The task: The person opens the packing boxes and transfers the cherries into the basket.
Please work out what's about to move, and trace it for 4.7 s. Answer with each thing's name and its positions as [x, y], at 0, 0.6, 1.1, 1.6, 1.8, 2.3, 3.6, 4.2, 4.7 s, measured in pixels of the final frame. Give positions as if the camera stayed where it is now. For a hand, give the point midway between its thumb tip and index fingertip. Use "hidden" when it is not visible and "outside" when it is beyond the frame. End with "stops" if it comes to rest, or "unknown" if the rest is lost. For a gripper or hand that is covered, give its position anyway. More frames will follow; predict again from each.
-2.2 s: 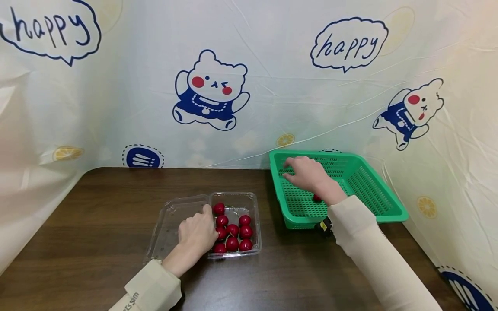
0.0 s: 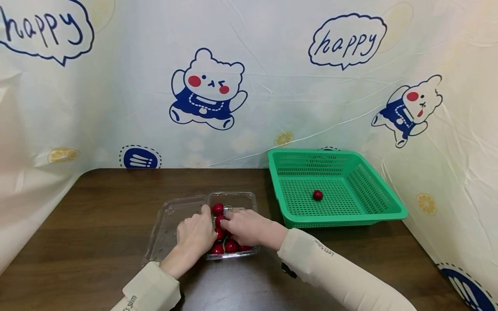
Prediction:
red cherry: hidden hidden hidden [231, 231] [231, 227] [233, 218] [245, 190] [265, 178] [284, 169]
right hand: [220, 235] [220, 234] [220, 232] [220, 232] [221, 229] [225, 222] [233, 197] [252, 183] [270, 173]

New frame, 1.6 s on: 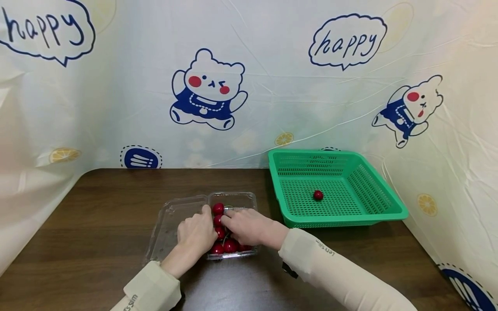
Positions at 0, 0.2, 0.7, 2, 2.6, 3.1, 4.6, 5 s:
red cherry: [231, 231] [231, 227] [233, 218] [245, 190] [265, 178] [284, 169] [319, 181] [325, 186]
right hand: [221, 232] [222, 229] [225, 222] [233, 197] [252, 183] [271, 173] [308, 185] [316, 189]

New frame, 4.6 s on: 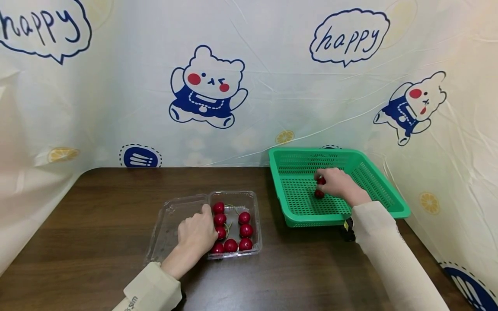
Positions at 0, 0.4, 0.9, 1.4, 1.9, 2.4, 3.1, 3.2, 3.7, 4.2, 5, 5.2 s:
red cherry: [321, 180] [327, 184] [328, 188] [328, 190] [341, 209] stops
right hand: [309, 184] [317, 188] [317, 192] [317, 193] [318, 194] [316, 189] [303, 174] [301, 172] [285, 169] [255, 180] [225, 231] [221, 241]

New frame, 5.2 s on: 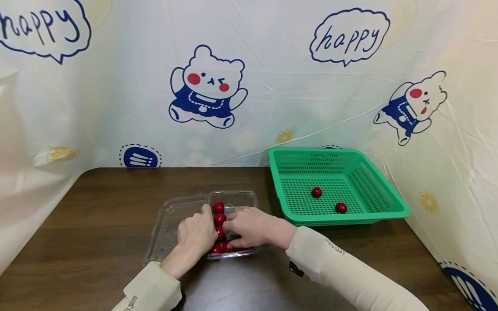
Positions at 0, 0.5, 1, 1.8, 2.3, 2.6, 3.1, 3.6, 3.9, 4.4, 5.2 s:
red cherry: [230, 246] [228, 242] [230, 241] [230, 241] [230, 241] [230, 241] [230, 238] [231, 230] [233, 220] [246, 199] [281, 171]
right hand: [221, 241] [219, 243] [221, 245] [220, 244] [220, 246] [221, 244] [221, 243] [221, 235] [222, 226] [234, 204] [268, 176]

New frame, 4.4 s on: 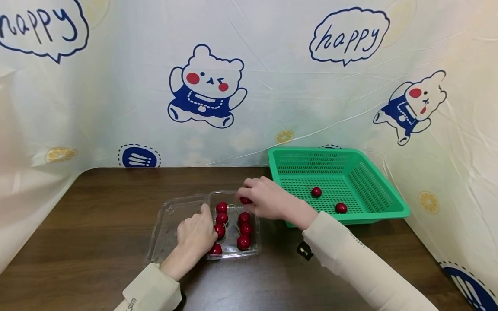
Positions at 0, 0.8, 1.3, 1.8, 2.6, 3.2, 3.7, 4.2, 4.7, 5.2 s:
red cherry: [246, 199] [281, 171] [302, 171] [320, 176] [329, 185] [326, 188] [327, 193] [326, 197] stops
right hand: [234, 204] [268, 175] [288, 175] [308, 181] [319, 188] [316, 193] [315, 192] [313, 186] [297, 179] [274, 171]

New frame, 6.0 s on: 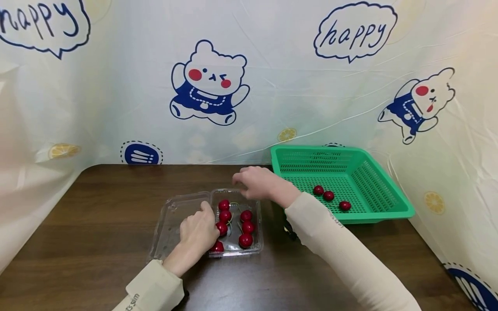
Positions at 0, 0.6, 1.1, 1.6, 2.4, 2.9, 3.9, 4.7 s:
red cherry: [225, 216] [225, 216] [224, 216] [226, 221] [227, 223] [229, 219] [247, 186] [267, 173]
right hand: [230, 190] [217, 212] [216, 220] [219, 224] [217, 226] [218, 223] [234, 192] [254, 178]

